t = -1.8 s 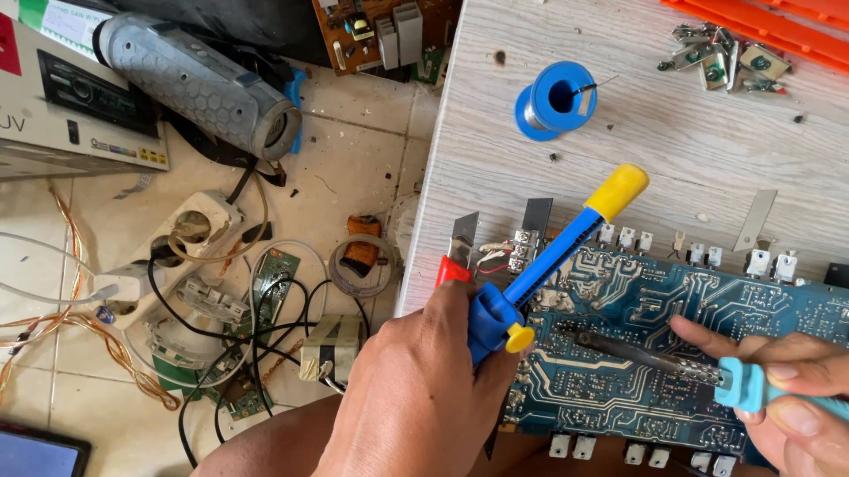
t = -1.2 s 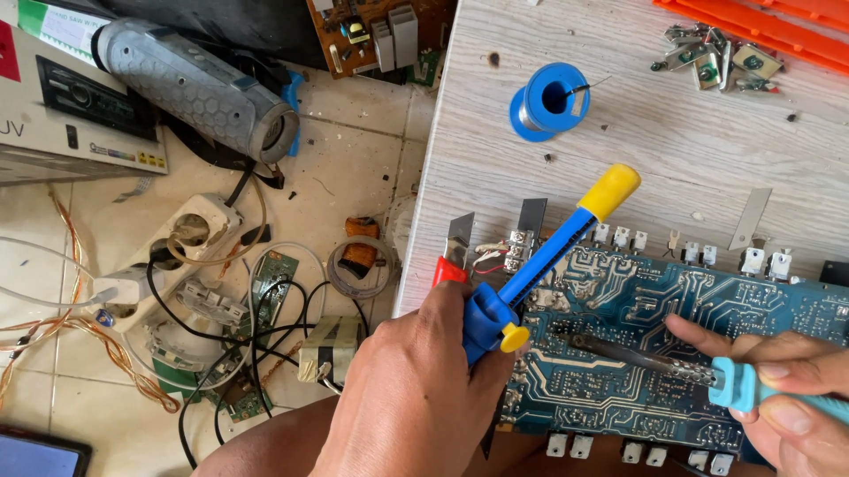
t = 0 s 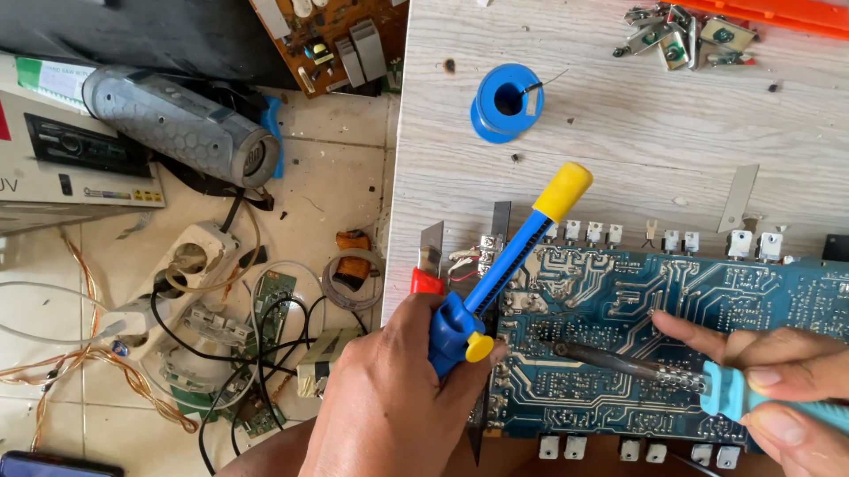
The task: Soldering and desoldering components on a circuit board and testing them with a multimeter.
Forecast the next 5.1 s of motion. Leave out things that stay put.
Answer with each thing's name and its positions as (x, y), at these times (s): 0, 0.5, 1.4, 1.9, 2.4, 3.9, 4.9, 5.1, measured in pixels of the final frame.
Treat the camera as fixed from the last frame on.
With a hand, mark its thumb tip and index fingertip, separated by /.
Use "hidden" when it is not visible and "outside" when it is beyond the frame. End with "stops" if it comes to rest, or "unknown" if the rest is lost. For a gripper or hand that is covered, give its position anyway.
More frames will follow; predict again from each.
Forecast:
light blue soldering iron: (728, 392) (728, 382) (752, 362) (772, 347) (706, 309) hidden (707, 283) (707, 283)
blue and yellow desoldering pump: (466, 315) (468, 314) (465, 313) (462, 312) (458, 298) (441, 310) (448, 289) (448, 289)
left hand: (495, 350)/(444, 328) (489, 351)/(446, 325) (486, 351)/(439, 328) (482, 352)/(431, 345) (485, 353)/(429, 328) (475, 373)/(425, 339) (474, 361)/(421, 333) (477, 361)/(424, 332)
right hand: (770, 403)/(765, 386) (771, 397)/(761, 372) (794, 369)/(791, 359) (824, 359)/(807, 332) (738, 310)/(720, 292) unknown

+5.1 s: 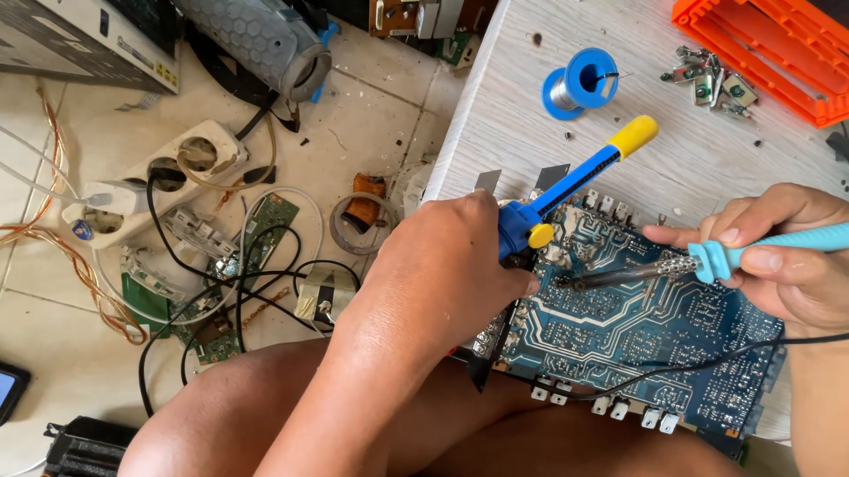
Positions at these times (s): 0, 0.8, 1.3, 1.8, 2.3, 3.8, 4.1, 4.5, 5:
light blue soldering iron: (718, 261) (712, 255) (708, 249) (789, 254) (703, 402) (654, 406) (664, 401) (675, 393) (675, 391)
right hand: (742, 256)/(734, 246) (737, 250)/(724, 242) (734, 242)/(722, 234) (828, 256)/(811, 245) (735, 402)/(683, 369) (680, 393)/(643, 411) (691, 401)/(656, 412) (699, 421)/(698, 387) (701, 418)/(701, 386)

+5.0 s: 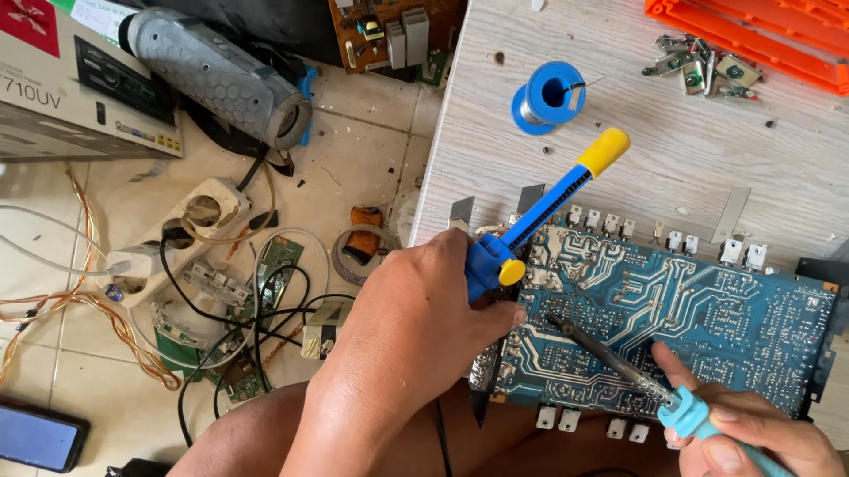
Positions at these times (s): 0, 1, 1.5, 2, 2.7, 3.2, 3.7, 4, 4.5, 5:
light blue soldering iron: (688, 415) outside hidden hidden hidden outside outside outside stops
blue and yellow desoldering pump: (491, 257) (488, 270) outside outside stops
left hand: (513, 310)/(461, 292) (523, 332)/(459, 301) outside unknown
right hand: (721, 445)/(715, 410) outside unknown

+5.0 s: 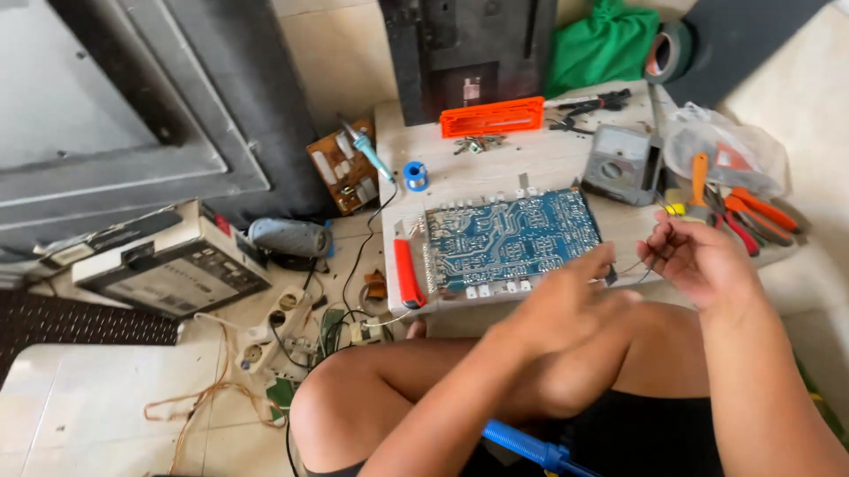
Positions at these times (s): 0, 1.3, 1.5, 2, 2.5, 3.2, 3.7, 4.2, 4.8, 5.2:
red multimeter probe: hidden hidden (457, 341) (482, 263) (515, 226) (483, 238) stops
black multimeter probe: hidden hidden hidden (458, 235) (408, 230) (415, 237) stops
left hand: (627, 299)/(605, 247) (449, 355)/(455, 338) (543, 388)/(531, 383) (464, 236)/(474, 205) (416, 222)/(422, 214) (427, 230)/(432, 226) (431, 230)/(427, 218) stops
right hand: (669, 225)/(662, 223) (692, 237)/(690, 242) (622, 277)/(613, 239) (477, 258)/(472, 248) (503, 223)/(496, 218) (470, 240)/(469, 234) (468, 250)/(469, 245) stops

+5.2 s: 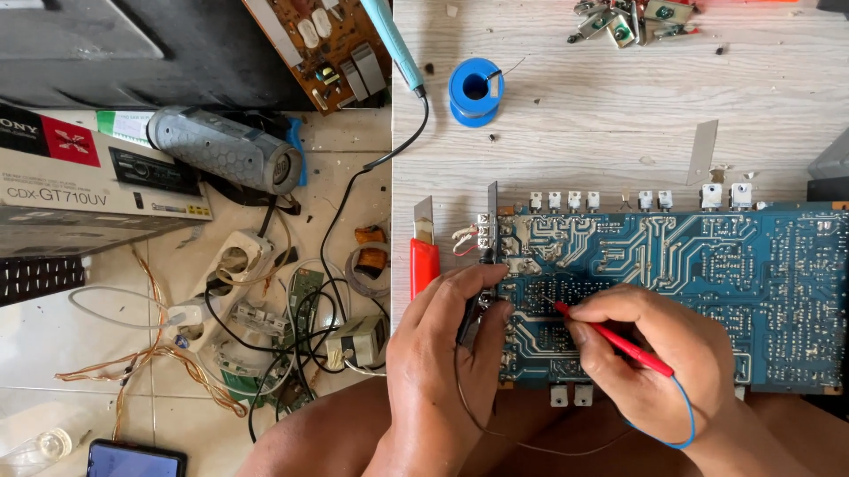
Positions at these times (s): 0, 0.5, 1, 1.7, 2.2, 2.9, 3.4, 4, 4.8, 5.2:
red multimeter probe: (613, 338) (582, 364) (577, 364) (585, 368) (589, 359) (592, 355) (620, 342) (610, 334) stops
black multimeter probe: (468, 319) (468, 320) (469, 321) (469, 319) (470, 321) (476, 328) (498, 339) stops
left hand: (504, 307)/(500, 272) (498, 305)/(502, 272) (498, 306)/(502, 271) (500, 305)/(502, 272) (501, 307)/(502, 273) (500, 309)/(503, 265) (528, 325)/(525, 314) stops
right hand: (577, 331)/(578, 321) (555, 341)/(557, 344) (554, 340)/(553, 342) (564, 340)/(560, 344) (566, 332)/(569, 344) (567, 335)/(570, 330) (585, 331)/(581, 318) (573, 325)/(570, 314) stops

